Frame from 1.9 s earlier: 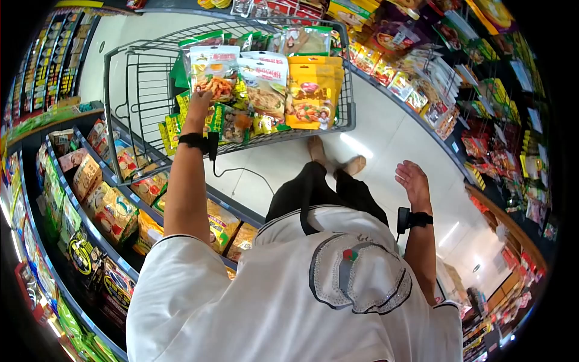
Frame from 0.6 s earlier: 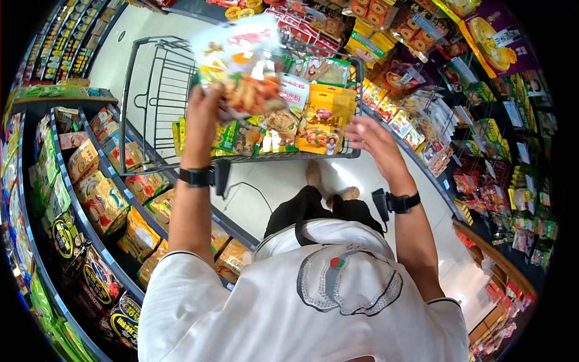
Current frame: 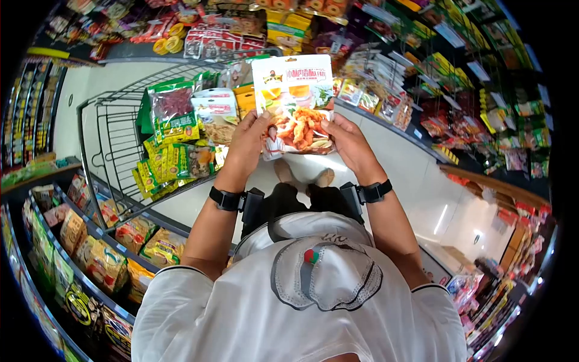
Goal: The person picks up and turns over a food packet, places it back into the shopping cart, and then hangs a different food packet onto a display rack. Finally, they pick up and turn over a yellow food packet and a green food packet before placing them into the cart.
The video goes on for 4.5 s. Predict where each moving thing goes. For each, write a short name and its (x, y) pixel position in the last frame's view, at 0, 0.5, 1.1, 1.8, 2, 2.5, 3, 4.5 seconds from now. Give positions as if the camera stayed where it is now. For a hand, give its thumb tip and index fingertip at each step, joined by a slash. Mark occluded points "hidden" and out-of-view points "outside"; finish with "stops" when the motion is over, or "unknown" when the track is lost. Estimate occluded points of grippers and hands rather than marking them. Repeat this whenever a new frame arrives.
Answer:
white packet with fried pork picture: (294, 105) (322, 113) (319, 117) (332, 104) (336, 104) (335, 92) (332, 105) (393, 134)
left hand: (269, 109)/(274, 109) (306, 124)/(305, 114) (304, 125)/(301, 114) (304, 118)/(299, 107) (303, 117)/(295, 103) (314, 106)/(337, 114) (301, 98)/(329, 99) (381, 118)/(371, 117)
right hand: (324, 122)/(316, 116) (348, 126)/(339, 121) (341, 124)/(338, 115) (351, 123)/(348, 110) (353, 125)/(351, 111) (328, 129)/(329, 115) (343, 153)/(331, 147) (401, 138)/(391, 135)

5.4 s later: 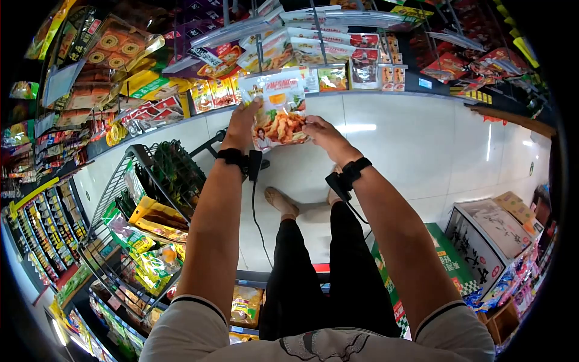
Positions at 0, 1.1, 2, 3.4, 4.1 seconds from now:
white packet with fried pork picture: (276, 107) (263, 82) (261, 56) (274, 47) (250, 54)
left hand: (258, 98)/(260, 97) (250, 82)/(253, 81) (253, 66)/(247, 56) (244, 47)/(237, 43) (221, 257)/(216, 247)
right hand: (303, 126)/(303, 118) (307, 139)/(308, 134) (319, 155)/(319, 150) (339, 172)/(333, 171) (301, 225)/(297, 221)

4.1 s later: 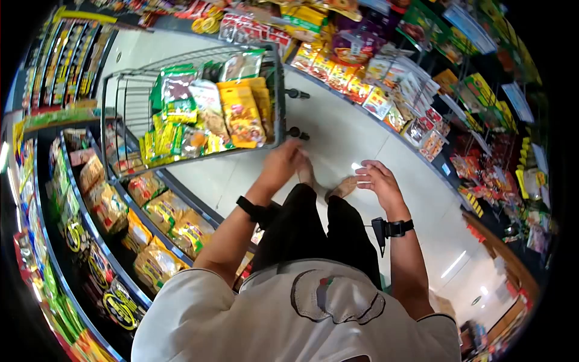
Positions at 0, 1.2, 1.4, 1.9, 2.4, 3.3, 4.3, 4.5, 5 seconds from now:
white steamed-meat rice flour packet: (208, 109) (195, 110) (183, 113) (165, 133) (272, 126) (299, 131) (297, 137) stops
left hand: (302, 153)/(299, 146) (189, 105)/(191, 104) (179, 124)/(182, 122) (150, 115)/(157, 108) (249, 114)/(263, 118) (285, 146)/(291, 120) (282, 151)/(293, 127) (284, 151)/(292, 127) (285, 138)/(294, 124)
right hand: (369, 166)/(363, 165) (302, 147)/(301, 147) (276, 147)/(279, 142) (218, 135)/(222, 126) (301, 135)/(298, 125) (322, 142)/(321, 128) (310, 147)/(317, 128) (307, 151)/(313, 129) (308, 152)/(314, 131)

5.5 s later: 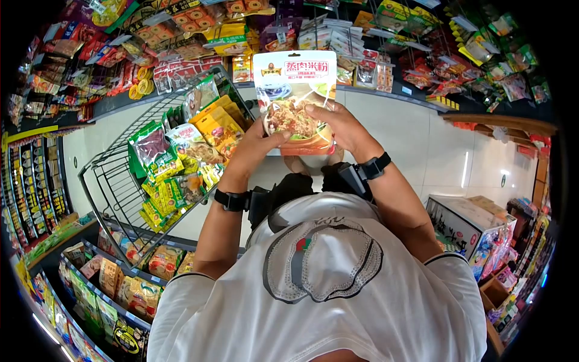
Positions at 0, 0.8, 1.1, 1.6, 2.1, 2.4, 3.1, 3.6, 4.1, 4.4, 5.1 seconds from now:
white steamed-meat rice flour packet: (296, 103) (303, 111) (319, 108) (361, 104) (377, 81) (388, 79) (362, 95) (353, 82) (348, 70) (347, 66) (347, 59)
left hand: (290, 131)/(288, 113) (286, 110)/(288, 108) (298, 106)/(294, 107) (350, 102)/(337, 95) (370, 94)/(376, 95) (383, 84)/(394, 87) (351, 92)/(345, 99) (341, 77)/(338, 82) (339, 69)/(335, 71) (337, 66)/(333, 68) (337, 65)/(331, 64)
right hand: (310, 107)/(301, 100) (323, 99)/(311, 101) (336, 98)/(325, 102) (378, 96)/(367, 95) (401, 94)/(388, 85) (401, 100)/(391, 91) (373, 93)/(368, 93) (363, 78)/(359, 82) (359, 71)/(355, 75) (359, 65)/(355, 71) (358, 60)/(356, 64)

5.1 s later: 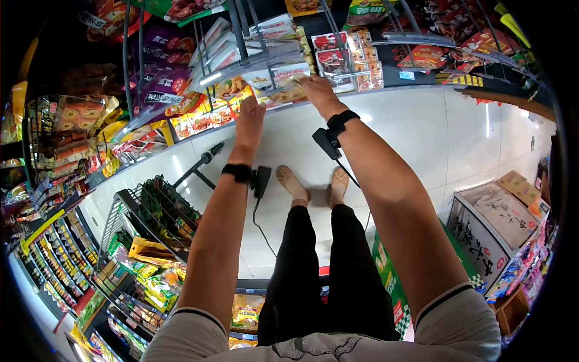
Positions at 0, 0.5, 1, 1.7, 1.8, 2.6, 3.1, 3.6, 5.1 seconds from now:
white steamed-meat rice flour packet: (279, 85) (280, 73) (281, 74) (275, 70) (273, 70) (271, 58) (270, 38) (275, 41) (275, 41)
left hand: (263, 104)/(257, 103) (240, 43)/(238, 33) (242, 31)/(244, 26) (241, 7)/(237, 7) (239, 5)/(237, 4) (250, 41)/(247, 36) (242, 17)/(238, 18) (198, 37)/(195, 29) (201, 70)/(199, 68)
right hand: (300, 78)/(301, 82) (305, 75)/(313, 71) (304, 74)/(307, 66) (300, 61)/(297, 62) (298, 59)/(298, 58) (298, 49)/(293, 56) (286, 23)/(285, 26) (297, 58)/(304, 49) (315, 160)/(306, 162)

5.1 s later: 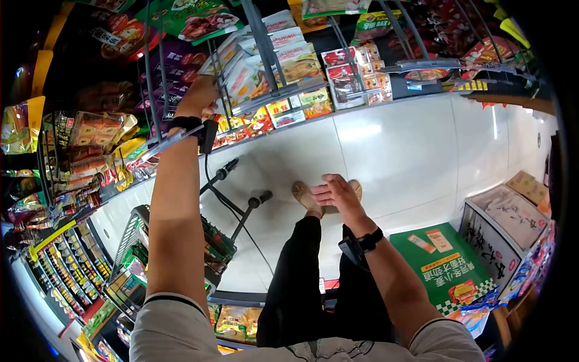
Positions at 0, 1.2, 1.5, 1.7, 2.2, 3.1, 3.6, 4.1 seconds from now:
white steamed-meat rice flour packet: hidden hidden hidden (145, 317) (153, 312) (148, 327) outside outside
left hand: (218, 90)/(216, 87) (220, 99)/(218, 87) (238, 218)/(223, 201) (225, 292)/(212, 282) (181, 306)/(176, 302) (148, 314)/(148, 313) (151, 361)/(148, 359) outside/(252, 339)
right hand: (331, 176)/(322, 178) (329, 205)/(322, 208) (333, 231)/(328, 231) (326, 250)/(321, 245) (260, 303)/(264, 296) (199, 325)/(202, 312) (169, 359)/(171, 345) (288, 361)/(280, 333)

